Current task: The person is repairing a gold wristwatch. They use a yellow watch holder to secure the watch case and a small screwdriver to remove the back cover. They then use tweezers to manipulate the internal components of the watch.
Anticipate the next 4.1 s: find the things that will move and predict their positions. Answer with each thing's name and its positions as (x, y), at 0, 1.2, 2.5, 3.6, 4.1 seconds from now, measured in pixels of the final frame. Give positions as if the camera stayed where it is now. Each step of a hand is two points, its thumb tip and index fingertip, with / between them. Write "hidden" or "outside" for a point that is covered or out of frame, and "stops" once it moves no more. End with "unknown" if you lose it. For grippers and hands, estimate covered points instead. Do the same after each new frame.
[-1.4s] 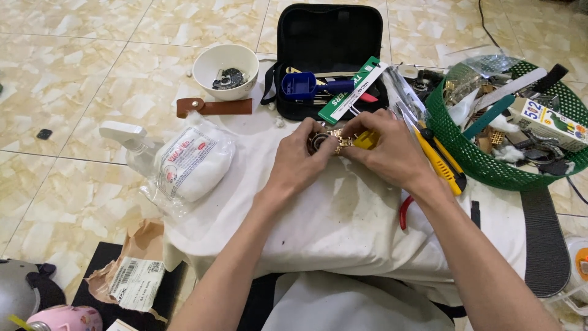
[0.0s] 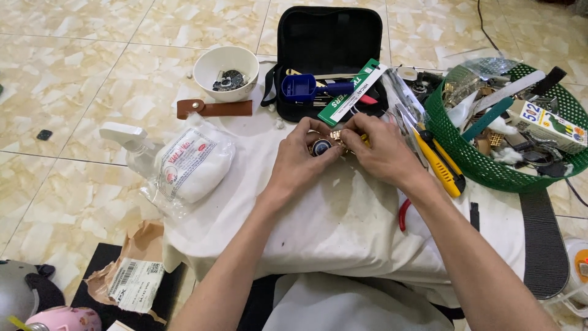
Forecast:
left hand: (337, 153)/(329, 134) (336, 151)/(325, 132) (331, 146)/(334, 135) (343, 156)/(340, 154) (339, 153)/(338, 155)

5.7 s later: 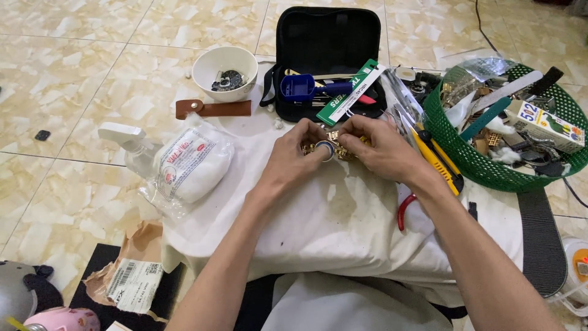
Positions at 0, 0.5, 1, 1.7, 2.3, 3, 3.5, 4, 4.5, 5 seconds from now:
gold wristwatch: (327, 149) (327, 147) (328, 148) (329, 148) (328, 147) (333, 146) (333, 142) (331, 150) (341, 144) (345, 138)
yellow slotted watch holder block: (364, 141) (364, 141) (364, 141) (364, 141) (359, 149) (371, 98) stops
left hand: (326, 152)/(329, 140) (327, 147)/(330, 135) (330, 150)/(331, 137) (332, 148)/(331, 134) (347, 155)/(340, 150) (339, 156)/(336, 155) (341, 150)/(339, 149) (330, 140)/(331, 135) (342, 142)/(341, 131) (347, 134)/(345, 124)
right hand: (344, 141)/(338, 144) (342, 143)/(338, 146) (341, 148)/(335, 143) (337, 167)/(340, 141) (344, 167)/(344, 132) (365, 111)/(363, 76) (358, 168)/(346, 114) (340, 155)/(339, 130) (350, 160)/(345, 135) (353, 150)/(353, 132)

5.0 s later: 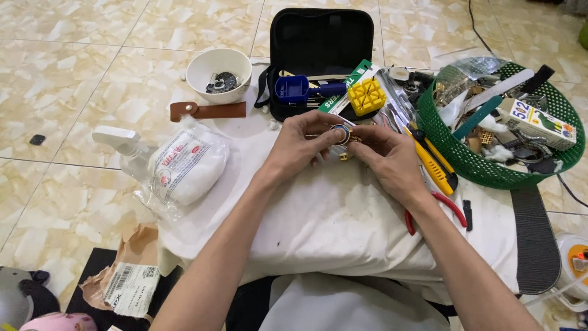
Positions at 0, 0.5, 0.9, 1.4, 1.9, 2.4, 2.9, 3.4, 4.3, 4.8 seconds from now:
left hand: (343, 133)/(340, 122) (342, 136)/(345, 125) (341, 141)/(343, 131) (339, 143)/(341, 131) (343, 150)/(343, 138) (345, 151)/(346, 136) (342, 151)/(343, 138) (340, 154)/(338, 138) (343, 157)/(340, 136) (345, 147)/(345, 129)
right hand: (348, 148)/(349, 131) (351, 149)/(350, 128) (347, 154)/(350, 125) (345, 155)/(348, 127) (345, 160)/(344, 130) (341, 162)/(346, 131) (341, 162)/(343, 137) (342, 164)/(344, 142) (344, 162)/(343, 144) (364, 159)/(360, 150)

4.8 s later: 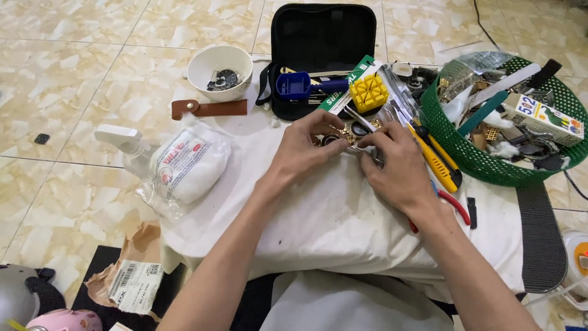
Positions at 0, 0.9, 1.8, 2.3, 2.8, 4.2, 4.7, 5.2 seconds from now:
gold wristwatch: (334, 139) (324, 139) (310, 124) (322, 138) (322, 138) (310, 143) (302, 145) (314, 140)
yellow slotted watch holder block: (368, 93) (366, 93) (322, 157) (324, 159) (324, 159) (324, 159) (324, 159) (342, 145)
small metal-handled watch hammer: (366, 153) (366, 153) (367, 145) (368, 141) (379, 134) (367, 141) (349, 137) (358, 131)
left hand: (346, 146)/(345, 127) (334, 145)/(335, 126) (324, 126)/(321, 108) (335, 143)/(334, 124) (331, 145)/(332, 126) (318, 153)/(319, 129) (313, 157)/(317, 128) (330, 151)/(330, 125)
right hand: (365, 157)/(361, 149) (364, 116)/(379, 94) (323, 175)/(331, 145) (360, 144)/(362, 140) (387, 133)/(384, 133) (373, 142)/(369, 141) (339, 148)/(336, 129) (338, 167)/(349, 128)

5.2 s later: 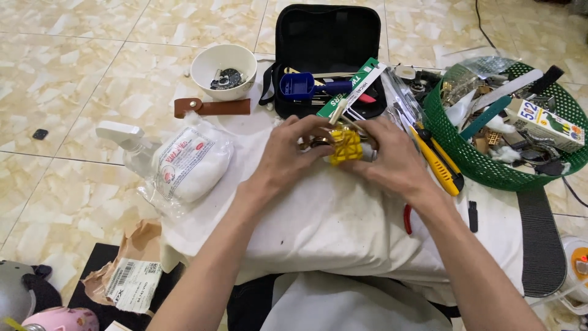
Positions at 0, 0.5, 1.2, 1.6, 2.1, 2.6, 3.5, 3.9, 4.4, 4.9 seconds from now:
small metal-handled watch hammer: (362, 131) (360, 131) (366, 130) (374, 130) (376, 140) (372, 139) (367, 149) (372, 147) stops
left hand: (334, 151)/(334, 125) (338, 152)/(337, 133) (337, 150)/(340, 131) (336, 145)/(337, 128) (337, 148)/(333, 128) (331, 149)/(329, 137) (325, 149)/(324, 135) (327, 152)/(325, 139) (328, 149)/(326, 138) (327, 155)/(323, 144)
right hand: (341, 168)/(352, 129) (361, 154)/(348, 127) (363, 145)/(347, 132) (368, 134)/(362, 128) (366, 144)/(370, 139) (354, 151)/(364, 135) (349, 161)/(354, 128) (362, 156)/(366, 127) (343, 165)/(357, 124) (347, 168)/(359, 143)

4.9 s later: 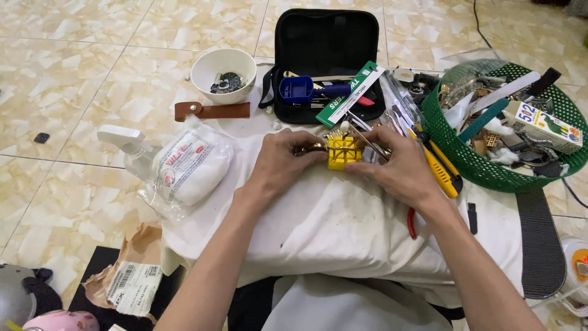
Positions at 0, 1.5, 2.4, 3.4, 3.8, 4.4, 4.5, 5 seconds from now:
gold wristwatch: (319, 148) (321, 150) (322, 149) (322, 149) (322, 149) (321, 153) (322, 152) (323, 135)
small metal-handled watch hammer: (374, 148) (372, 144) (377, 143) (377, 142) (377, 143) (397, 124) (402, 121) (398, 141)
left hand: (326, 157)/(322, 146) (330, 157)/(329, 147) (329, 158)/(327, 148) (327, 157)/(326, 146) (326, 158)/(325, 146) (333, 160)/(332, 148) (329, 158)/(329, 151) (317, 129)/(323, 136)
right hand: (346, 170)/(358, 145) (367, 145)/(356, 139) (370, 146)/(355, 141) (371, 141)/(357, 135) (370, 143)/(356, 136) (406, 128)/(392, 117) (414, 138)/(398, 114) (337, 178)/(334, 126)

